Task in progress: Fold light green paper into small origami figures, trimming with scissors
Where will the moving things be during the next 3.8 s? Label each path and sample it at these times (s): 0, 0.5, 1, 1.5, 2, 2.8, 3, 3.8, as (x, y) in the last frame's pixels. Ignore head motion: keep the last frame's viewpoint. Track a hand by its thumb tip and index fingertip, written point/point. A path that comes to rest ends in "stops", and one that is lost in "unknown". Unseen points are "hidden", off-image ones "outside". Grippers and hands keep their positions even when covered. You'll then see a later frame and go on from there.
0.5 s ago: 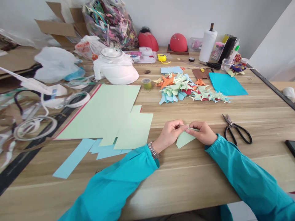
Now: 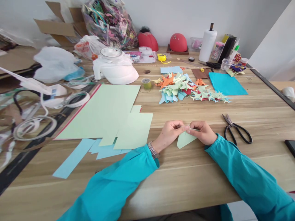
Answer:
left hand: (191, 127)/(184, 133) (191, 127)/(186, 133) (186, 120)/(184, 131) (190, 126)/(181, 132) (191, 126)/(181, 133) (190, 127)/(183, 134) (189, 124)/(183, 133) (187, 123)/(182, 131)
right hand: (186, 131)/(192, 134) (185, 132)/(190, 136) (183, 134)/(188, 138) (184, 133)/(185, 136) (184, 134)/(186, 136) (185, 133)/(192, 136) stops

